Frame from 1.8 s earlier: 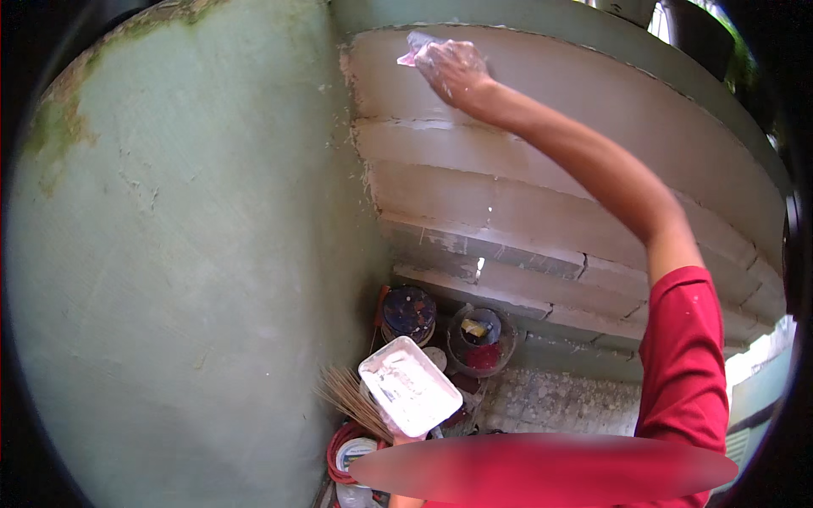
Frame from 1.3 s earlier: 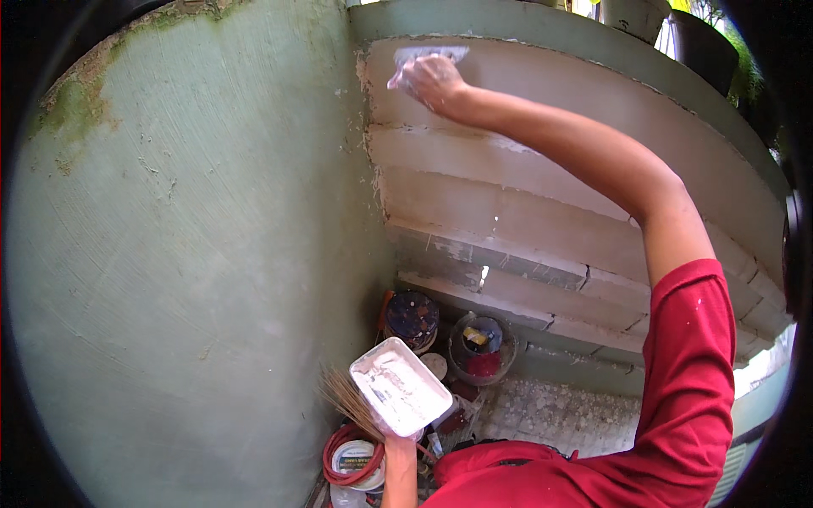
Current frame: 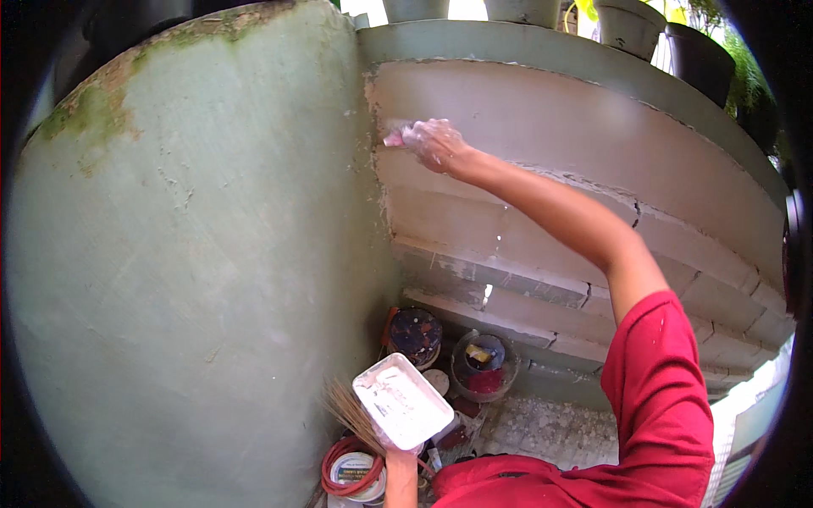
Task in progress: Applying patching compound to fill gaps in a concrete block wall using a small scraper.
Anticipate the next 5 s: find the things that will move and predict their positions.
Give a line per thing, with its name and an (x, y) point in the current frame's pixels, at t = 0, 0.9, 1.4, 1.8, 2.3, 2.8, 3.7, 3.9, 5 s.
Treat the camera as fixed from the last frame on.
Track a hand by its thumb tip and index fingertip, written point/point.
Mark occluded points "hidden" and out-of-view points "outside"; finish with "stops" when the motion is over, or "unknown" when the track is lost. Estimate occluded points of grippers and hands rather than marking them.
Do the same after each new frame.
white rectangular plastic tub of compound: (403, 401) (388, 406) (385, 414) (388, 413) (388, 412) (392, 406) (384, 415) (382, 412) (398, 411)
red plastic scraper: (401, 137) (399, 80) (421, 102) (383, 142) (393, 144) (417, 102) (482, 92) (454, 96) (448, 112)
left hand: (372, 411)/(383, 384) (360, 411)/(369, 389) (356, 423)/(369, 400) (354, 422)/(370, 400) (355, 424)/(372, 402) (355, 418)/(374, 397) (356, 426)/(374, 408) (401, 418)/(380, 405) (390, 424)/(376, 401)
right hand: (420, 144)/(417, 142) (388, 98)/(395, 92) (402, 127)/(403, 126) (390, 144)/(389, 143) (396, 156)/(391, 153) (398, 128)/(401, 128) (479, 120)/(473, 93) (451, 124)/(455, 108) (448, 118)/(439, 111)

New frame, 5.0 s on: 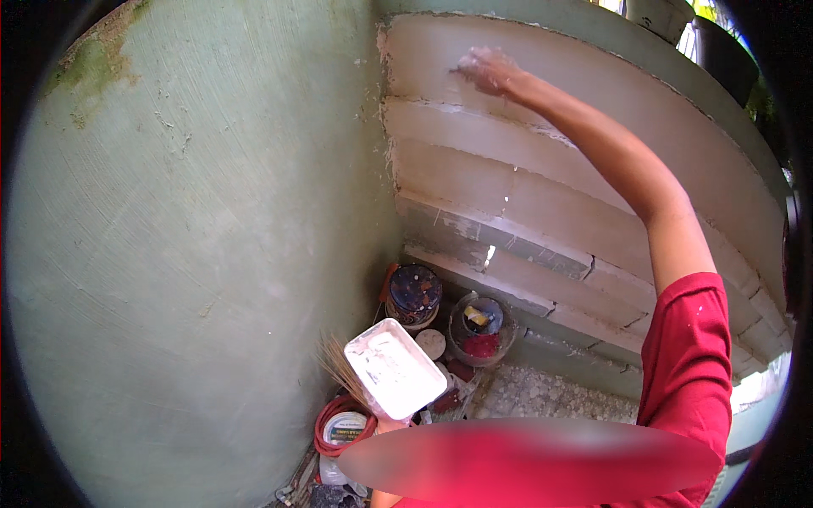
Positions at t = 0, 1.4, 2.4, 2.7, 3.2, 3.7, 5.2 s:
white rectangular plastic tub of compound: (395, 368) hidden (404, 380) (472, 350) (522, 363) (565, 379) (551, 363)
red plastic scraper: (467, 66) (466, 54) (480, 185) (554, 319) (586, 368) (593, 371) (587, 361)
right hand: (467, 72)/(458, 64) (456, 67)/(470, 62) (484, 199)/(483, 188) (564, 324)/(560, 317) (591, 373)/(587, 367) (601, 374)/(597, 374) (597, 371)/(589, 352)

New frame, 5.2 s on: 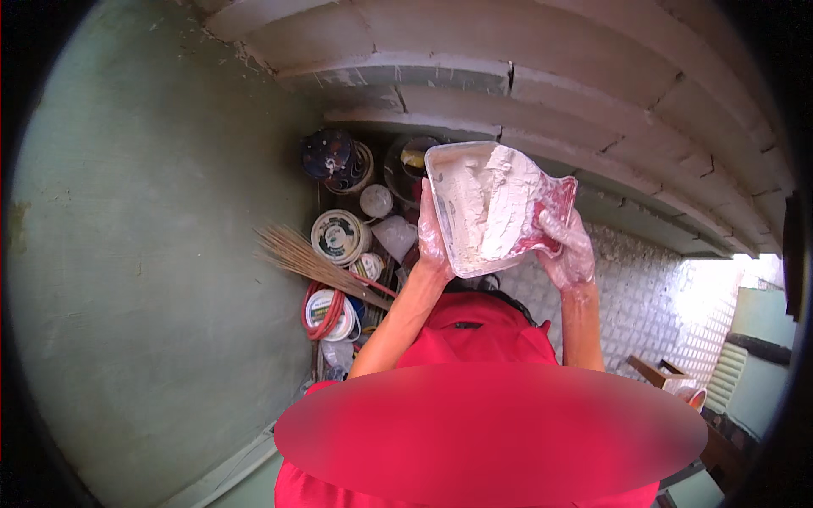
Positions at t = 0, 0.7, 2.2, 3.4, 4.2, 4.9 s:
white rectangular plastic tub of compound: (476, 210) (373, 201) (317, 258) (332, 253) hidden hidden
red plastic scraper: (527, 204) (386, 91) outside outside outside outside
left hand: (421, 180)/(481, 166) (329, 209)/(357, 176) (289, 282)/(298, 246) (305, 273)/(311, 243) unknown
right hand: (543, 219)/(531, 190) (396, 112)/(396, 75) (227, 9)/(223, 3) (263, 31)/(267, 26) (300, 19)/(306, 17) (318, 1)/outside

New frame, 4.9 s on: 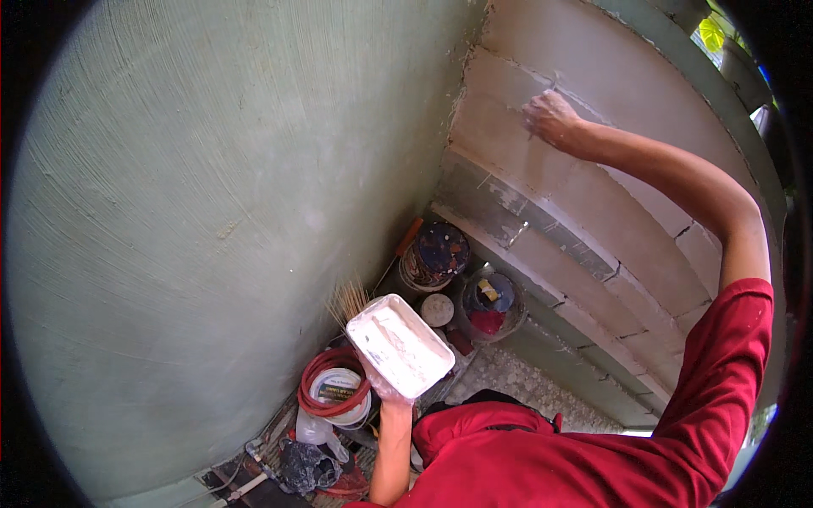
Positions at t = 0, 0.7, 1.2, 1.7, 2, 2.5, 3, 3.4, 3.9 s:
white rectangular plastic tub of compound: hidden hidden hidden (505, 340) (549, 356) (545, 357) (545, 359) (547, 352) (521, 319)
red plastic scraper: (541, 102) (502, 82) (596, 169) (568, 331) (582, 359) (562, 363) (560, 365) (560, 362) (595, 268)
right hand: (535, 128)/(538, 128) (503, 96)/(502, 93) (597, 181)/(596, 178) (572, 331)/(568, 327) (590, 359)/(585, 355) (571, 364)/(568, 357) (566, 368)/(561, 365) (565, 363)/(561, 361) (598, 278)/(591, 271)

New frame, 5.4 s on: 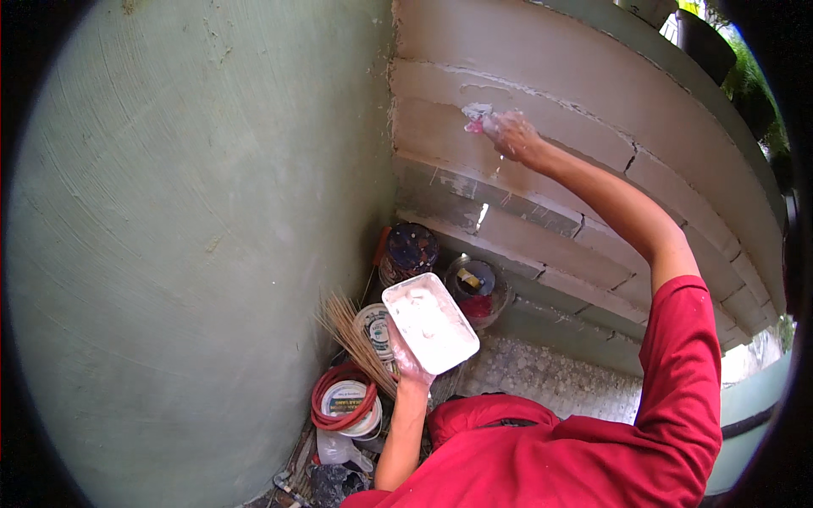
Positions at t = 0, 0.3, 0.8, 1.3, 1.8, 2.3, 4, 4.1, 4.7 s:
white rectangular plastic tub of compound: (431, 323) (442, 323) (434, 323) (427, 322) (427, 326) (430, 340) (463, 324) (463, 324) (458, 333)
red plastic scraper: (480, 119) (488, 86) (501, 74) (512, 74) (457, 79) (468, 92) (557, 127) (558, 125) (481, 111)
right hand: (491, 132)/(489, 127) (504, 99)/(500, 87) (510, 87)/(510, 74) (523, 84)/(522, 72) (473, 81)/(468, 76) (469, 103)/(470, 97) (558, 138)/(557, 135) (564, 140)/(564, 138) (484, 118)/(482, 115)

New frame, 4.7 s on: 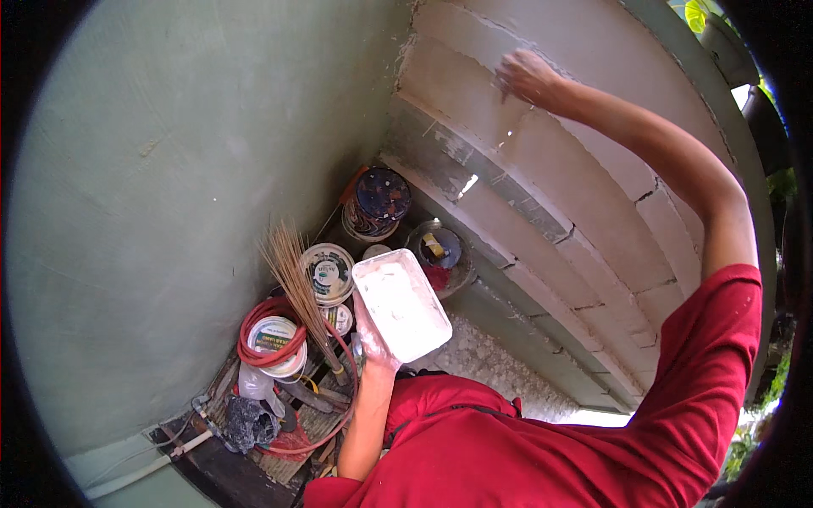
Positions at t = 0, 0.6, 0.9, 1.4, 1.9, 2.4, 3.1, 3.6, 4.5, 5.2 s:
white rectangular plastic tub of compound: (401, 305) (403, 303) (408, 307) (442, 296) (477, 283) (515, 309) (505, 317) (524, 325) (446, 302) (401, 271)
red plastic scraper: (506, 79) (477, 42) (505, 63) (629, 181) (584, 247) (547, 324) (553, 346) (598, 330) (618, 182) (565, 141)
right hand: (506, 86)/(505, 83) (480, 48)/(484, 47) (505, 75)/(505, 72) (615, 217)/(626, 202) (584, 260)/(583, 245) (556, 320)/(551, 314) (557, 345)/(554, 340) (607, 337)/(603, 329) (608, 187)/(626, 181) (551, 148)/(576, 135)

